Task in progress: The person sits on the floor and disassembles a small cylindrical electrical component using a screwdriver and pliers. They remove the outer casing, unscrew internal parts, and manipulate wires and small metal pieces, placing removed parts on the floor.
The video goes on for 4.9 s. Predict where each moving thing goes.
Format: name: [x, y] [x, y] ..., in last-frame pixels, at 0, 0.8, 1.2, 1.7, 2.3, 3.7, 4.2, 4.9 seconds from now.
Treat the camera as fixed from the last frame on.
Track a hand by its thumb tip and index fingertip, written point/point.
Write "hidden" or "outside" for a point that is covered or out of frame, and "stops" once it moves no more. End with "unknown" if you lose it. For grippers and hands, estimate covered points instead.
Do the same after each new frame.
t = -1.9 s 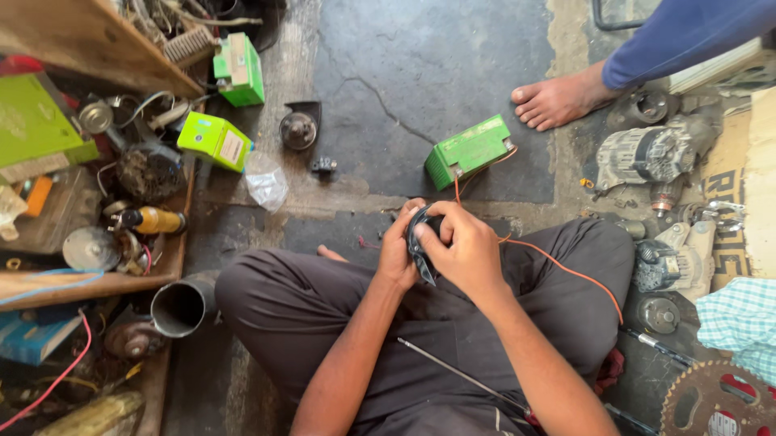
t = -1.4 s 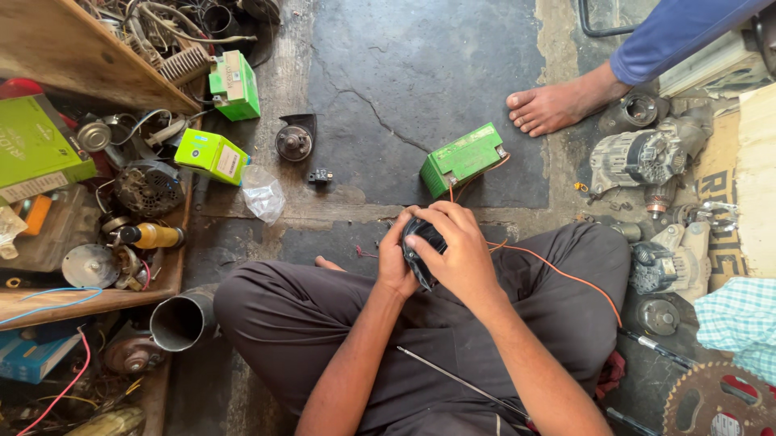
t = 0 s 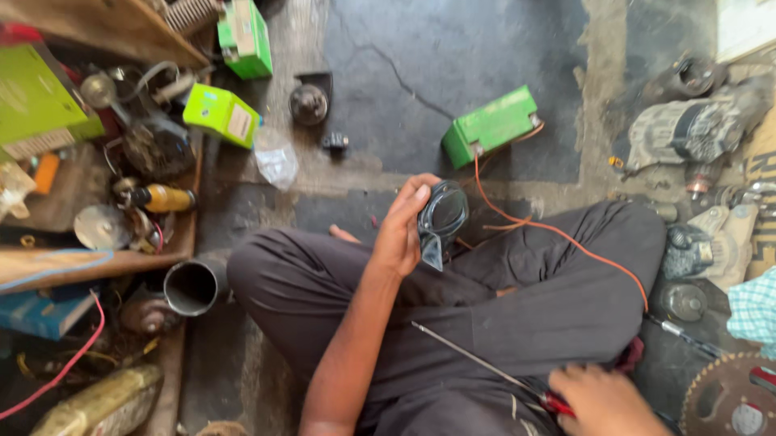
black plastic horn casing: [443, 216] [421, 242] [418, 241] [415, 240] [419, 245] [431, 246] [433, 247] [439, 245]
round metal horn base: hidden [408, 228] [408, 228] [409, 223] [414, 231] [426, 233] [429, 234] [422, 226]
red-handled screwdriver: [503, 375] [548, 316] [544, 315] [535, 308] [542, 307] [573, 281] [577, 281] [581, 281]
left hand: [422, 189]/[434, 187] [417, 211]/[429, 207] [422, 208]/[426, 207] [419, 207]/[420, 209] [425, 209]/[429, 213] [434, 214]/[438, 210] [439, 213]/[442, 212] [442, 209]/[445, 210]
right hand: [546, 407]/[542, 375] [608, 381]/[603, 347] [606, 381]/[593, 347] [605, 363]/[583, 347] [599, 366]/[580, 352] [579, 294]/[585, 285] [569, 290]/[574, 282] [543, 278]/[553, 258]

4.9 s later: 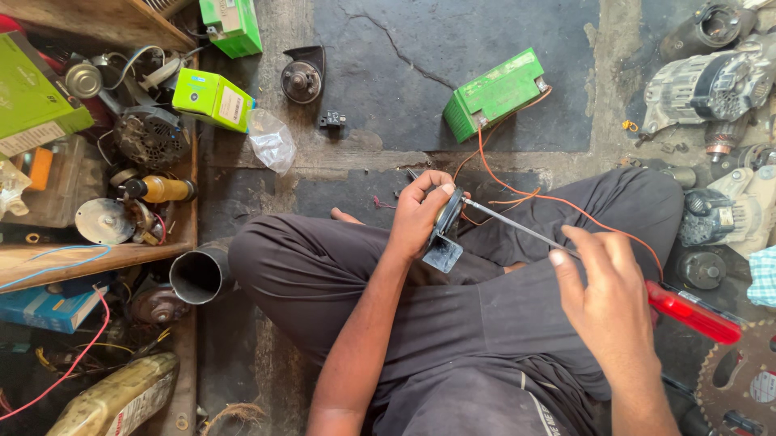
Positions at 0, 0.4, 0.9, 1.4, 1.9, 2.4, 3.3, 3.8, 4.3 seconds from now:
black plastic horn casing: [446, 225] [436, 214] [441, 218] [438, 191] [435, 186] [434, 190] [431, 174] [430, 170] [433, 167]
red-handled screwdriver: [600, 266] [583, 257] [613, 240] [579, 267] [532, 315] [527, 281] [557, 268] [545, 278] [551, 266]
left hand: [449, 187]/[452, 187] [416, 169]/[425, 170] [443, 181]/[459, 183] [413, 165]/[432, 163] [449, 188]/[430, 152] [450, 190]/[435, 175] [429, 176]/[409, 159] [441, 183]/[429, 154] [441, 187]/[428, 154]
right hand: [558, 258]/[569, 237] [537, 242]/[538, 229] [564, 229]/[560, 214] [597, 261]/[573, 259] [545, 373]/[537, 324] [572, 349]/[555, 315] [593, 344]/[575, 309] [584, 336]/[566, 308] [596, 328]/[580, 300]

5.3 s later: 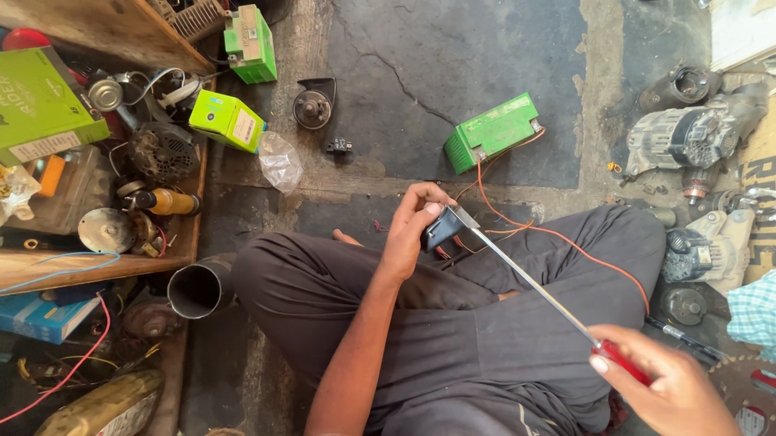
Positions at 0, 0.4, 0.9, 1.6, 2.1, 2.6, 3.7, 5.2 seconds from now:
black plastic horn casing: [444, 226] [450, 232] [452, 230] [452, 231] [456, 233] [454, 232] [433, 213] [467, 194]
red-handled screwdriver: [558, 304] [555, 294] [562, 297] [568, 294] [565, 298] [569, 292] [558, 280] [500, 204]
left hand: [434, 210]/[441, 199] [437, 220]/[438, 207] [438, 219]/[439, 209] [439, 218]/[445, 200] [443, 221]/[450, 203] [438, 220]/[453, 207] [414, 194]/[427, 195] [415, 193]/[436, 178]
right hand: [595, 364]/[590, 331] [589, 340]/[593, 316] [573, 310]/[581, 305] [568, 297]/[575, 289] [557, 292]/[564, 289] [550, 280]/[553, 270] [527, 249]/[526, 239] [454, 219]/[464, 182]

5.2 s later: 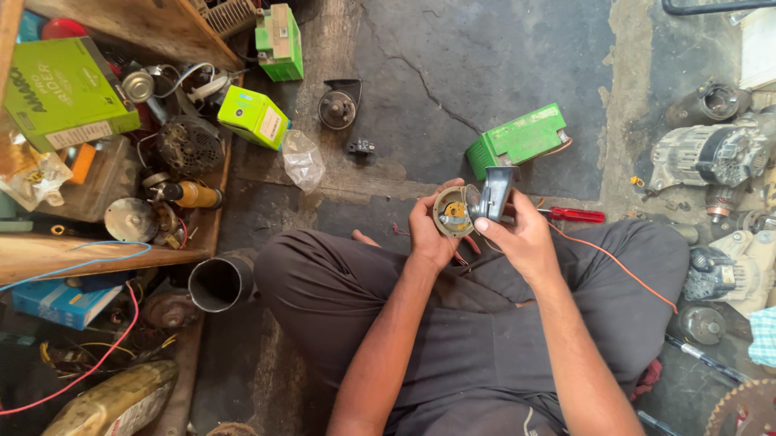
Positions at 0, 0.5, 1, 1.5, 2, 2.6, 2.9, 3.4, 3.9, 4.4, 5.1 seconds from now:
black plastic horn casing: [495, 197] [487, 201] [499, 200] [508, 202] [521, 202] [512, 215] [464, 215] [417, 157] [440, 156] stops
round metal horn base: [453, 211] [462, 211] [471, 213] [459, 209] [457, 209] [446, 205] [439, 196] [363, 183] [388, 181] [426, 197] [442, 191]
left hand: [436, 196]/[458, 182] [460, 199]/[469, 183] [466, 203]/[479, 182] [435, 194]/[461, 175] [431, 192]/[460, 174] [417, 189]/[449, 168] [407, 196]/[430, 162] [335, 185]/[349, 159] [358, 177]/[374, 160] [395, 183]/[433, 164] [405, 186]/[445, 184]
right hand: [477, 223]/[487, 186] [471, 229]/[491, 185] [480, 221]/[494, 191] [522, 205]/[504, 188] [551, 198]/[511, 186] [520, 218]/[498, 210] [465, 207]/[455, 199] [426, 166]/[433, 155] [490, 212]/[491, 194] [567, 218]/[558, 200] unknown

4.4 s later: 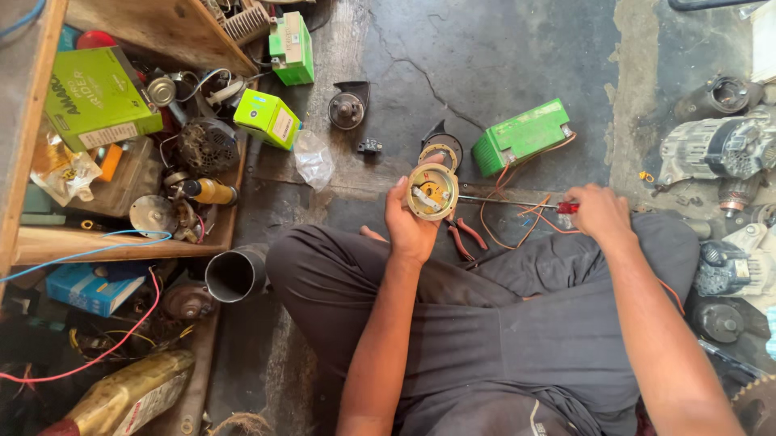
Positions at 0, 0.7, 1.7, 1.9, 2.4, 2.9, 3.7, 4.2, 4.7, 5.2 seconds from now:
round metal horn base: [432, 191] [449, 187] [448, 184] [448, 184] [463, 189] [465, 190] [460, 190] [455, 184] [460, 185] [463, 188]
red-handled screwdriver: [542, 206] hidden [543, 289] [544, 290] [568, 305] [581, 294] [564, 288] [553, 284] stops
left hand: [401, 178]/[439, 159] [411, 182]/[452, 181] [454, 202]/[442, 169] [454, 202]/[443, 170] [456, 205]/[456, 171] [457, 207]/[461, 175] [455, 206]/[453, 173] [452, 202]/[449, 170] [455, 203]/[452, 172] [459, 205]/[456, 173]

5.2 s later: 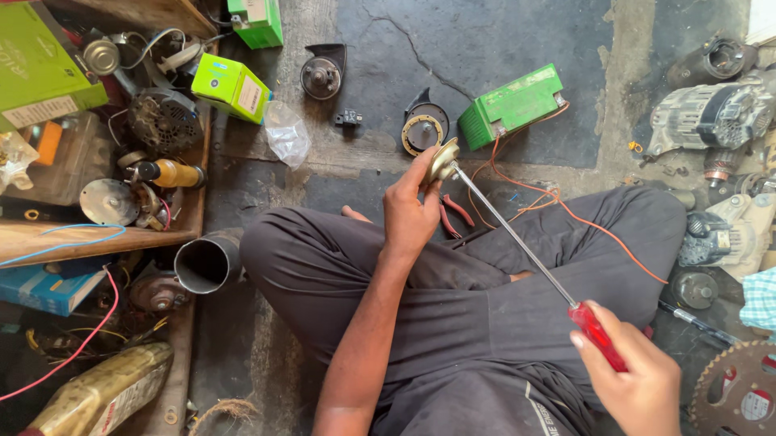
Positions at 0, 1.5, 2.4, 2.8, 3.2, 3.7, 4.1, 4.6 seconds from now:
round metal horn base: [443, 162] [452, 170] [459, 180] [457, 174] [457, 177] [462, 176] [462, 175] [456, 177]
red-handled screwdriver: [546, 272] [537, 286] [544, 301] [550, 295] [553, 287] stops
left hand: [438, 180]/[435, 146] [442, 187]/[448, 154] [447, 192]/[454, 158] [445, 188]/[455, 156] [446, 192]/[454, 159] [451, 192]/[457, 158] [452, 191]/[457, 157] [450, 193]/[451, 159]
right hand: [591, 342]/[591, 314] [573, 362]/[562, 331] [585, 373]/[560, 345] [584, 357]/[564, 334] [597, 352]/[599, 318] [600, 352]/[600, 316] [604, 355]/[597, 319] [602, 353]/[586, 324]

